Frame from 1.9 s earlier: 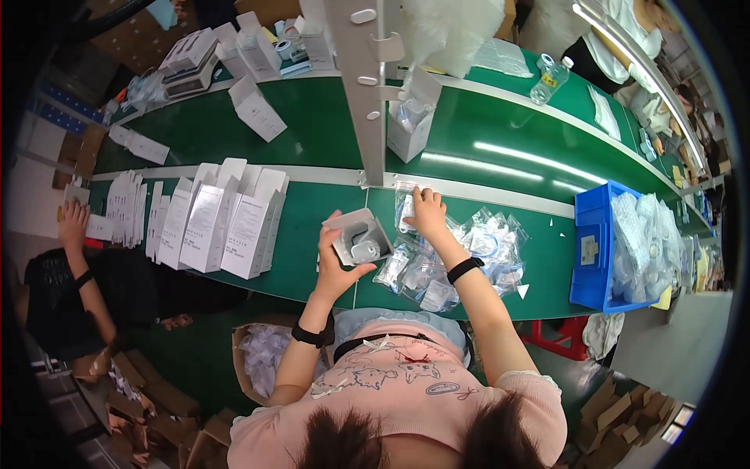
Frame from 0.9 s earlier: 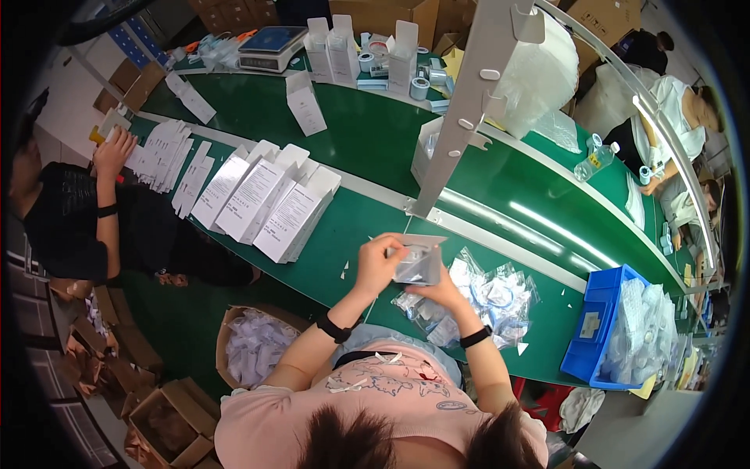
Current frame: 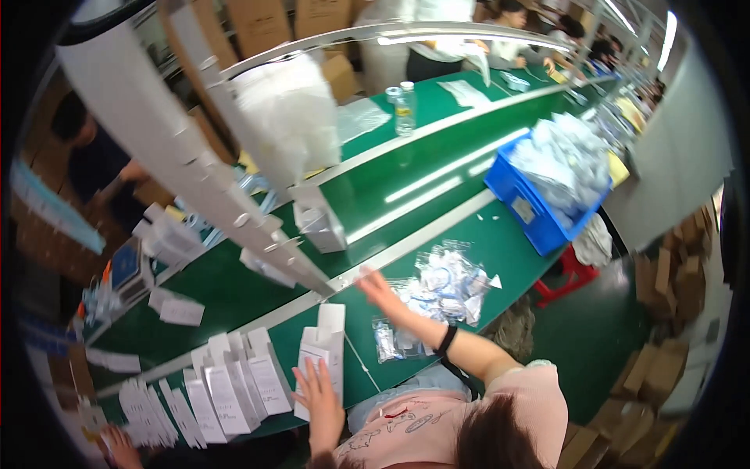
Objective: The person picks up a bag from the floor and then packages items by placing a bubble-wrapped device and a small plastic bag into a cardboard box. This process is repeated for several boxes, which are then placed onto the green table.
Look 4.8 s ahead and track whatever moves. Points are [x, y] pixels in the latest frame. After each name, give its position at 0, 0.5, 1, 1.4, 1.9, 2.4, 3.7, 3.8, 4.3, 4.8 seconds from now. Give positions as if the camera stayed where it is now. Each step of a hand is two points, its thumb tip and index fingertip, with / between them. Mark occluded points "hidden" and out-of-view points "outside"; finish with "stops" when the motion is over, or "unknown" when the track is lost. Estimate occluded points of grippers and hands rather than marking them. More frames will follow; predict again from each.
white cardboard box: [321, 361] [434, 300] [425, 284] [422, 274] [371, 275] [376, 274] [375, 256] [372, 221] [301, 232] [301, 232]
white cardboard box: [267, 375] [267, 375] [267, 375] [267, 375] [267, 375] [267, 375] [267, 375] [291, 360] [349, 349] [358, 344]
bubble-wrapped device: hidden hidden [550, 160] [482, 225] [377, 279] [377, 273] [378, 256] [377, 221] [356, 198] [356, 198]
small plastic accessory bag: hidden hidden hidden hidden [448, 264] [435, 262] [381, 263] [378, 226] hidden hidden
left hand: [332, 398]/[322, 364] [444, 340]/[406, 282] [436, 311]/[401, 276] [441, 299]/[408, 280] [391, 291]/[354, 286] [374, 283]/[366, 283] [327, 330]/[290, 320] [315, 366]/[275, 351] [347, 352]/[316, 338] [374, 357]/[326, 329]
right hand: [359, 288]/[365, 266] [463, 275]/[458, 246] [541, 173]/[546, 153] [480, 224]/[503, 190] [438, 275]/[438, 256] [444, 276]/[440, 267] [387, 277]/[378, 231] [378, 247]/[375, 203] [449, 173]/[443, 157] [550, 169]/[564, 163]

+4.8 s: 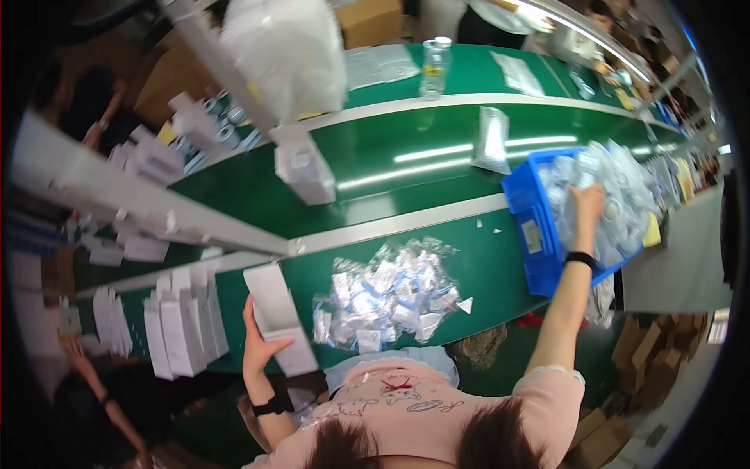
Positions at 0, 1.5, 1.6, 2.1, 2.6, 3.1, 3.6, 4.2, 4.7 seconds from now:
white cardboard box: [281, 322] [284, 269] [284, 269] [284, 271] [301, 261] [319, 152] [208, 196] stops
white cardboard box: hidden [199, 311] [199, 311] [199, 311] [199, 311] [296, 314] [309, 317] [336, 272] [330, 251]
bubble-wrapped device: [586, 178] [270, 276] [267, 278] [262, 290] [281, 271] [302, 148] [275, 161] stops
bubble-wrapped device: [492, 140] [492, 140] [492, 140] [492, 140] [492, 140] [492, 140] [391, 158] [353, 219] [324, 273]
small plastic accessory bag: hidden [383, 268] [374, 265] [314, 266] [333, 258] [339, 157] [314, 170] hidden hidden
left hand: [293, 340]/[255, 297] [304, 281]/[288, 271] [295, 278]/[286, 274] [287, 271]/[283, 270] [223, 302]/[177, 289] [300, 337]/[286, 307] [325, 323]/[298, 283] [359, 283]/[319, 249] [358, 271]/[318, 256]
right hand: [575, 190]/[593, 190] [387, 278]/[384, 273] [380, 279]/[378, 274] [316, 303]/[310, 289] [323, 285]/[324, 228] [323, 171]/[341, 126] [396, 149]/[419, 131] [394, 199]/[409, 171] [424, 230]/[431, 217]

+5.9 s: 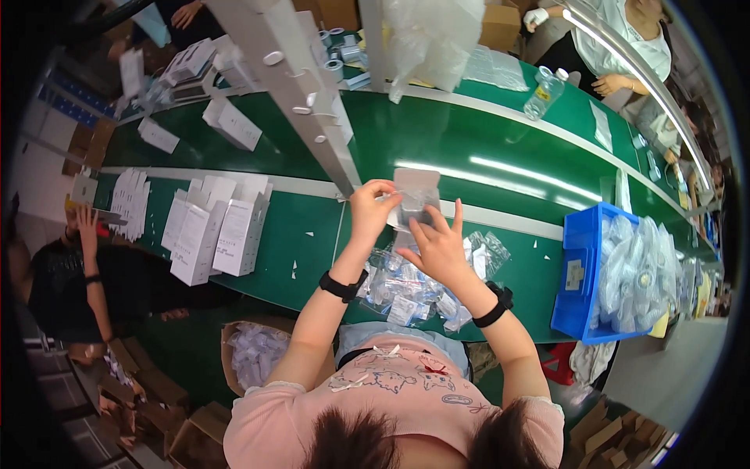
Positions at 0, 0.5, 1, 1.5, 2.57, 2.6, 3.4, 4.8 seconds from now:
white cardboard box: [416, 205] [411, 187] [246, 126] stops
white cardboard box: [240, 232] [233, 237] [333, 273] [351, 281] [421, 213] [419, 213] [414, 210] [348, 120]
white cardboard box: hidden hidden [252, 230] [252, 230] [252, 230] [252, 230] [252, 230] [273, 241]
bubble-wrapped device: [414, 209] [459, 164] [525, 130] [525, 130] [525, 130] [525, 130] [525, 130] hidden
bubble-wrapped device: hidden hidden hidden [647, 262] [456, 219] [455, 219] [438, 212] [423, 117]
small plastic accessory bag: [412, 216] [422, 192] [447, 140] hidden hidden hidden hidden hidden
small plastic accessory bag: hidden hidden hidden hidden [491, 249] [488, 249] [428, 219] [427, 143]
left hand: [399, 199]/[395, 193] [235, 239]/[228, 211] [330, 268]/[317, 232] [353, 302]/[359, 246] [435, 243]/[418, 202] [433, 243]/[418, 201] [413, 211]/[407, 207] [270, 261]/[248, 224]
right hand: [412, 248]/[415, 222] [413, 213]/[438, 165] [475, 172]/[502, 143] [635, 270]/[643, 269] [476, 250]/[486, 237] [473, 256]/[482, 242] [437, 235]/[444, 230] [485, 155]/[500, 133]

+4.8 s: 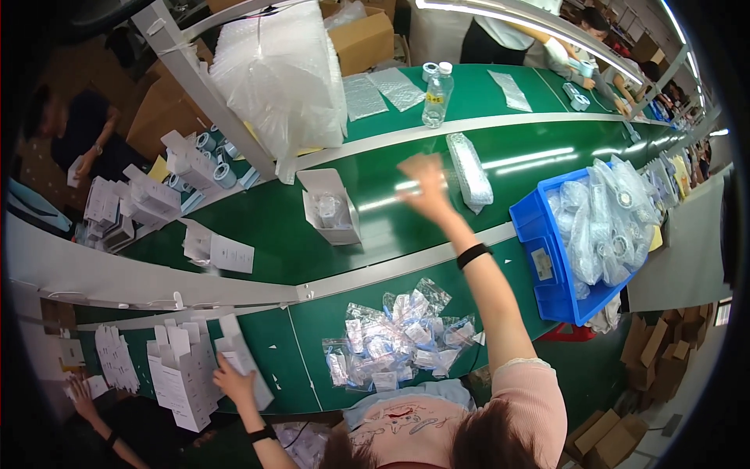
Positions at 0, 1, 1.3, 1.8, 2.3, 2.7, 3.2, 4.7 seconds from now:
white cardboard box: [244, 363] [354, 334] [343, 330] [334, 307] [336, 312] [335, 307] [369, 193] hidden
white cardboard box: hidden hidden hidden hidden hidden hidden [182, 393] [214, 401]
bubble-wrapped device: [469, 171] [380, 258] [344, 299] [343, 315] [342, 316] [340, 307] [379, 186] hidden
small plastic accessory bag: hidden hidden hidden [406, 297] [398, 300] [343, 314] hidden hidden
left hand: [252, 377]/[216, 355] [370, 344]/[336, 306] [371, 330]/[335, 323] [357, 324]/[316, 308] [339, 316]/[328, 313] [335, 299]/[325, 298] [317, 367]/[309, 367] [178, 360]/[191, 358]
right hand: [396, 198]/[402, 167] [395, 257]/[407, 229] [361, 308]/[365, 275] [405, 296]/[405, 282] [410, 294]/[411, 294] [366, 334]/[356, 322] [370, 225]/[378, 192] [239, 385]/[243, 358]

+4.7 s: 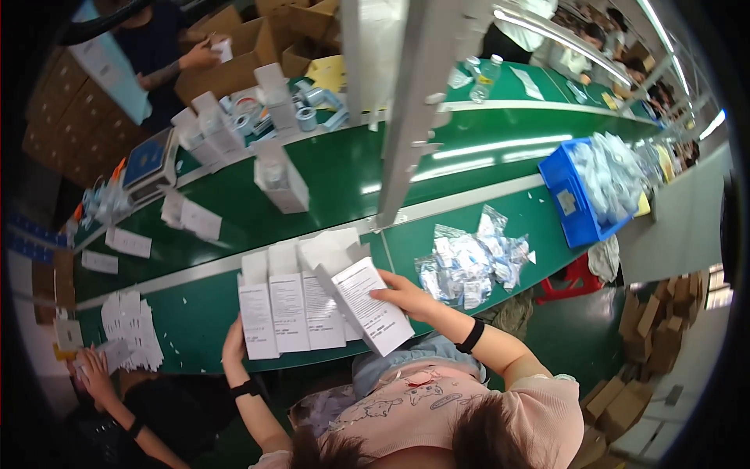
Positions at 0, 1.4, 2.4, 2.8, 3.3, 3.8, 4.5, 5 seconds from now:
white cardboard box: [367, 303] [509, 192] [514, 184] [493, 182] [496, 186] [489, 190] [495, 185] [484, 191]
white cardboard box: [323, 305] [403, 273] stops
bubble-wrapped device: hidden [610, 188] [592, 170] [502, 182] [505, 188] [493, 188] [500, 183] [488, 194]
small plastic accessory bag: hidden hidden hidden hidden [484, 236] [488, 202] [472, 201] [468, 212]
left hand: [240, 312]/[253, 311] [491, 221]/[472, 199] [492, 211]/[480, 192] [481, 211]/[461, 203] [474, 213]/[464, 201] [459, 203]/[452, 202] [462, 201]/[457, 201] [392, 270]/[364, 237]
right hand: [371, 295]/[363, 273] [603, 206]/[609, 191] [598, 171]/[592, 157] [504, 196]/[506, 179] [486, 230]/[486, 224] [500, 200]/[500, 196] [484, 221]/[480, 219] [472, 230]/[472, 187]

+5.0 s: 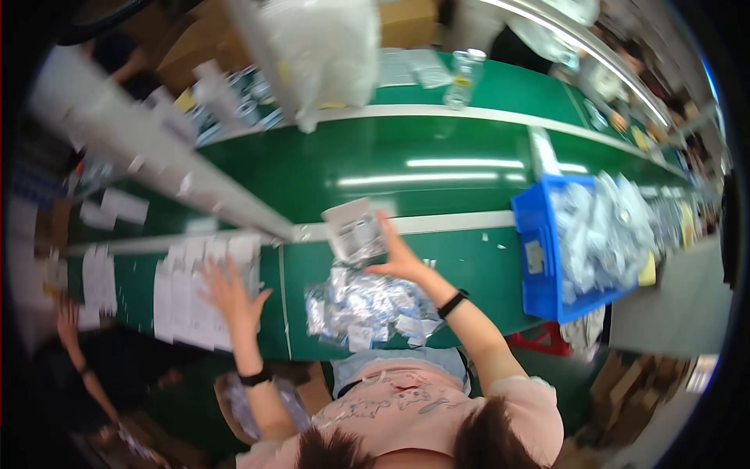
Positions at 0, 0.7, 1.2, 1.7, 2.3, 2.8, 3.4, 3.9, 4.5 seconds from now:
white cardboard box: [356, 232] [365, 151] stops
white cardboard box: [238, 295] [311, 314] [361, 272] [387, 238] [356, 220] [356, 226] [355, 220] [353, 198] [341, 155]
white cardboard box: hidden [241, 300] [241, 300] [241, 300] [241, 300] [241, 300] [241, 300] [261, 308] [281, 315]
bubble-wrapped device: [361, 238] [368, 148] [368, 148] [368, 148] [368, 148] [368, 148] [368, 148] hidden hidden
bubble-wrapped device: hidden hidden [595, 217] [457, 198] [360, 228] [354, 228] [358, 226] [354, 204] [342, 155]
bubble-wrapped device: [543, 152] [543, 152] [543, 152] [543, 152] [543, 152] [543, 152] [543, 152] [543, 152] [426, 146]
small plastic accessory bag: hidden hidden hidden hidden [399, 277] [400, 260] [357, 236] [362, 215] [344, 168]
left hand: [263, 294]/[228, 258] [307, 317]/[294, 281] [361, 302]/[346, 248] [398, 263]/[362, 222] [371, 246]/[335, 219] [348, 233]/[339, 232] [346, 231]/[337, 220] [276, 317]/[269, 283] [286, 317]/[263, 283]
right hand: [366, 269]/[379, 214] [454, 182]/[464, 154] [587, 209]/[604, 200] [469, 194]/[522, 165] [395, 283]/[401, 258] [404, 269]/[410, 256] [371, 259]/[361, 238] [361, 229]/[364, 184] [423, 145]/[438, 123]

